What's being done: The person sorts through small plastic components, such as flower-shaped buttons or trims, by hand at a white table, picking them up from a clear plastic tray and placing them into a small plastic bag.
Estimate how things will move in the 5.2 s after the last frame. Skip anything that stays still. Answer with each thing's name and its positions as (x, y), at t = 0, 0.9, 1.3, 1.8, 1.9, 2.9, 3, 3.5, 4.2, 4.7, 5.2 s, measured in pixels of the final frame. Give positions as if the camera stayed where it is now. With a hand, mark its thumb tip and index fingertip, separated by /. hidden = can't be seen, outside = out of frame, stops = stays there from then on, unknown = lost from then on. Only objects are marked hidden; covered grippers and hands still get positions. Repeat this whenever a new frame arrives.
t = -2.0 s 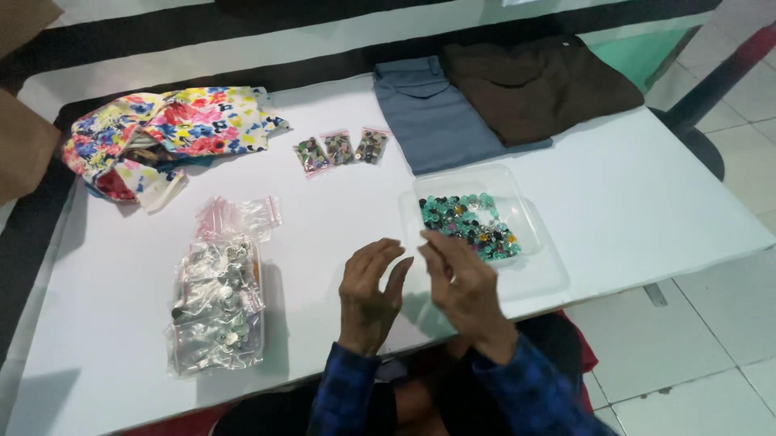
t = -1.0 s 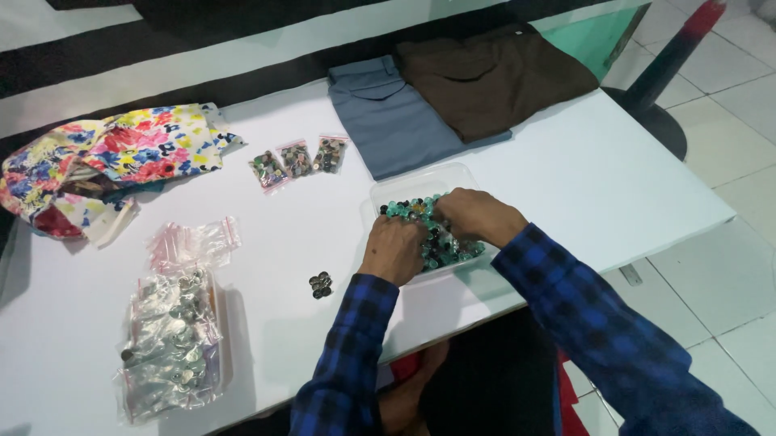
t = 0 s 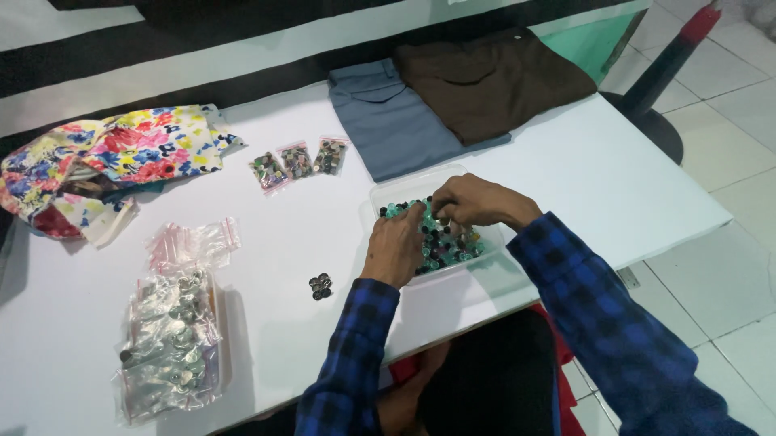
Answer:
left hand: (416, 238)/(423, 212) (409, 223)/(420, 211) (421, 223)/(422, 213) (422, 222)/(428, 210) (424, 223)/(431, 213) (422, 227)/(426, 222) (422, 228)/(426, 223) (421, 227)/(425, 224) (422, 226)/(427, 220) (409, 223)/(414, 220) (304, 317)/(298, 320)
right hand: (440, 218)/(436, 224) (443, 222)/(444, 216) (436, 212)/(421, 208) (442, 214)/(431, 213) (451, 210)/(443, 211) (457, 209)/(455, 206) (450, 211)/(449, 209) (455, 208)/(444, 211) (454, 216)/(443, 212) (421, 220)/(411, 212) (334, 308)/(328, 304)

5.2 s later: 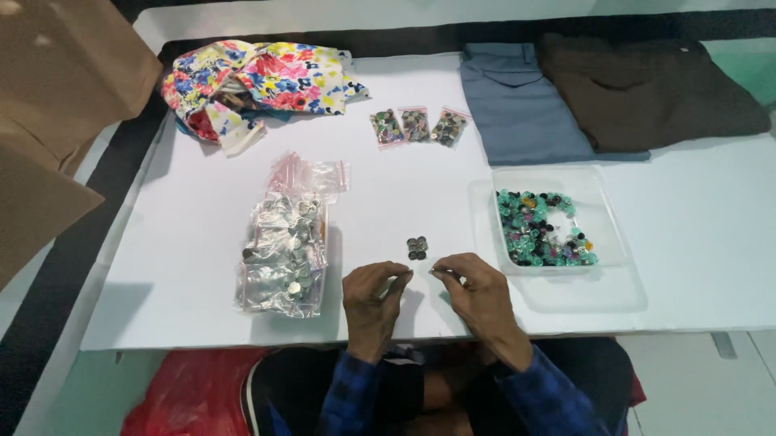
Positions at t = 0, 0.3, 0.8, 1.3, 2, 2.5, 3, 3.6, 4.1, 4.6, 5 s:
small clear zip bag: hidden hidden hidden hidden (332, 178) (342, 177) (356, 179) (364, 168) (413, 207) (442, 201) (444, 208)
left hand: (411, 272)/(406, 273) (410, 266)/(411, 262) (412, 271)/(407, 260) (403, 264)/(392, 255) (385, 252)/(363, 217) (383, 249)/(367, 219) (379, 242)/(367, 211) (386, 226)/(368, 207) (412, 208)/(390, 191) (445, 216)/(420, 208) (438, 208)/(445, 209)
right hand: (437, 273)/(434, 268) (427, 266)/(424, 261) (425, 266)/(426, 257) (434, 259)/(436, 255) (350, 194)/(342, 171) (375, 192)/(365, 184) (380, 173)/(377, 172) (385, 154)/(377, 146) (435, 194)/(426, 177) (468, 206)/(464, 204) (461, 215)/(448, 202)

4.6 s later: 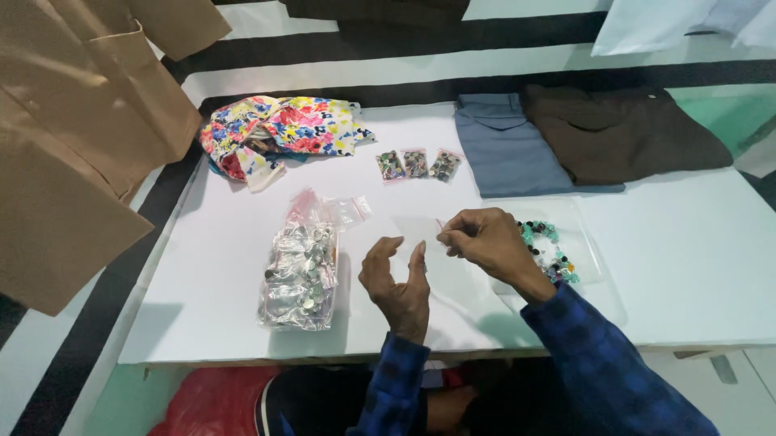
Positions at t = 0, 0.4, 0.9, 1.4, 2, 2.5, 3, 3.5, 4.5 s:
small clear zip bag: (421, 233) (420, 239) (416, 245) (413, 253) (423, 268) (427, 284) (427, 282) (420, 286) (392, 272)
left hand: (424, 246)/(401, 239) (415, 239)/(422, 239) (414, 244)/(413, 242) (409, 255)/(415, 259) (433, 276)/(423, 267) (415, 291)/(431, 273) (424, 295)/(424, 285) (420, 300)/(416, 292) (382, 280)/(377, 279)
right hand: (443, 237)/(439, 235) (434, 244)/(424, 234) (430, 255)/(414, 251) (425, 259)/(418, 256) (444, 264)/(436, 265) (439, 272)/(443, 275) (446, 279)/(443, 282) (434, 284)/(429, 287) (410, 280)/(400, 267)

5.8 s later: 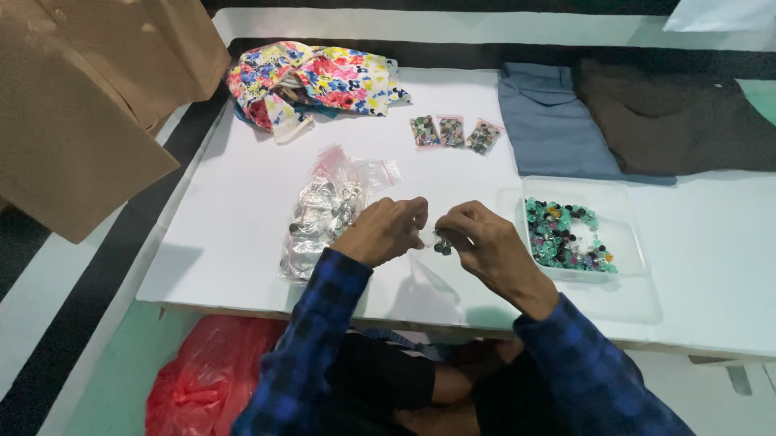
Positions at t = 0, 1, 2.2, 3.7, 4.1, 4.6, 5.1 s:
small clear zip bag: (427, 236) (414, 237) (425, 245) (419, 244) (411, 242) (414, 243) (421, 248)
bunch of dark metallic buttons: (443, 246) (439, 248) (431, 241) (419, 250) (406, 253) (410, 254) (421, 258)
left hand: (418, 245)/(418, 225) (401, 239)/(404, 227) (422, 242)/(423, 230) (414, 241)/(416, 227) (399, 240)/(405, 227) (404, 242)/(407, 229) (415, 242)/(417, 232)
right hand: (445, 231)/(436, 227) (441, 249)/(437, 243) (443, 234)/(433, 227) (441, 230)/(432, 216) (439, 241)/(433, 233) (445, 243)/(440, 235) (436, 234)/(426, 219)

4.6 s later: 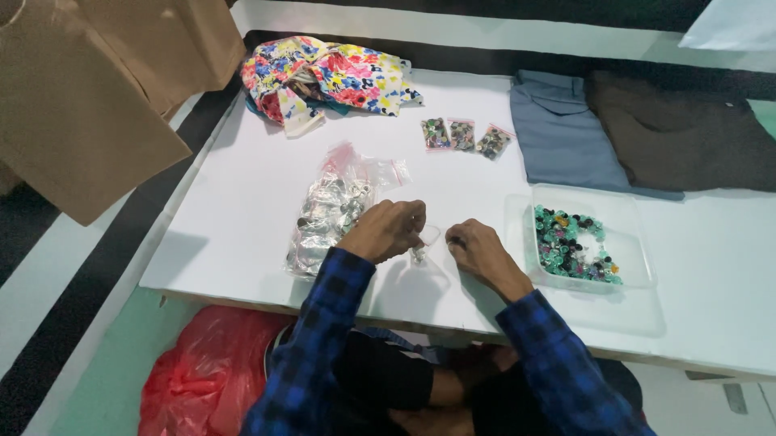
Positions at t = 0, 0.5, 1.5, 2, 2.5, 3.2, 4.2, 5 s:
small clear zip bag: (423, 243) (431, 248) (446, 253) (453, 255) (456, 262) (453, 247) (353, 196) (344, 199)
bunch of dark metallic buttons: (418, 254) (429, 259) (445, 262) (453, 264) (456, 270) (452, 257) (368, 196) hidden
left hand: (413, 241)/(417, 229) (424, 243)/(427, 232) (447, 245)/(434, 238) (456, 252)/(444, 230) (454, 248)/(443, 245) (445, 234)/(438, 233) (334, 189)/(324, 183) (333, 191)/(334, 182)
right hand: (453, 246)/(448, 237) (447, 236)/(438, 220) (454, 250)/(450, 213) (460, 242)/(450, 239) (461, 246)/(451, 245) (459, 253)/(454, 239) (370, 197)/(384, 177) (353, 222)/(352, 198)

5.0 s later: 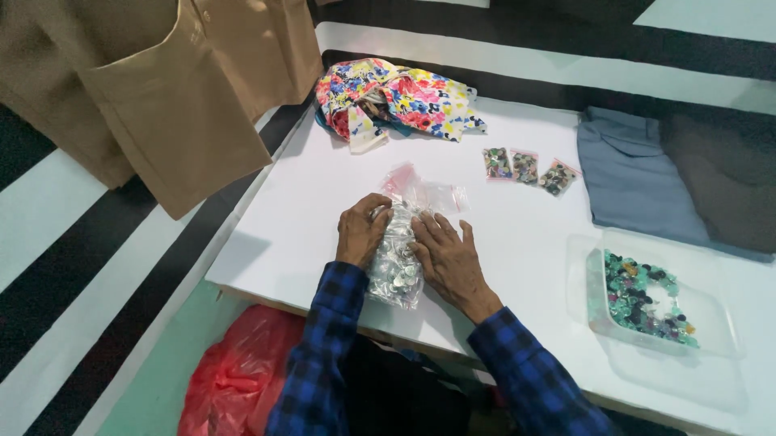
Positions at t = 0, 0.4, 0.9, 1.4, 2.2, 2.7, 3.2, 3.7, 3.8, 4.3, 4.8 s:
left hand: (392, 212)/(392, 203) (388, 206)/(390, 202) (378, 198)/(385, 194) (380, 199)/(388, 197) (378, 200)/(384, 194) (401, 189)/(397, 175) (623, 270)/(637, 258) (608, 274)/(614, 271) (611, 278)/(617, 270) (613, 275)/(620, 273) (621, 276)/(638, 255)
right hand: (410, 245)/(410, 221) (402, 252)/(412, 220) (406, 252)/(415, 216) (403, 253)/(411, 220) (406, 252)/(415, 216) (462, 238)/(476, 210) (645, 267)/(630, 258) (667, 287)/(646, 265) (661, 291)/(640, 263) (661, 287)/(656, 277) (672, 279)/(658, 262)

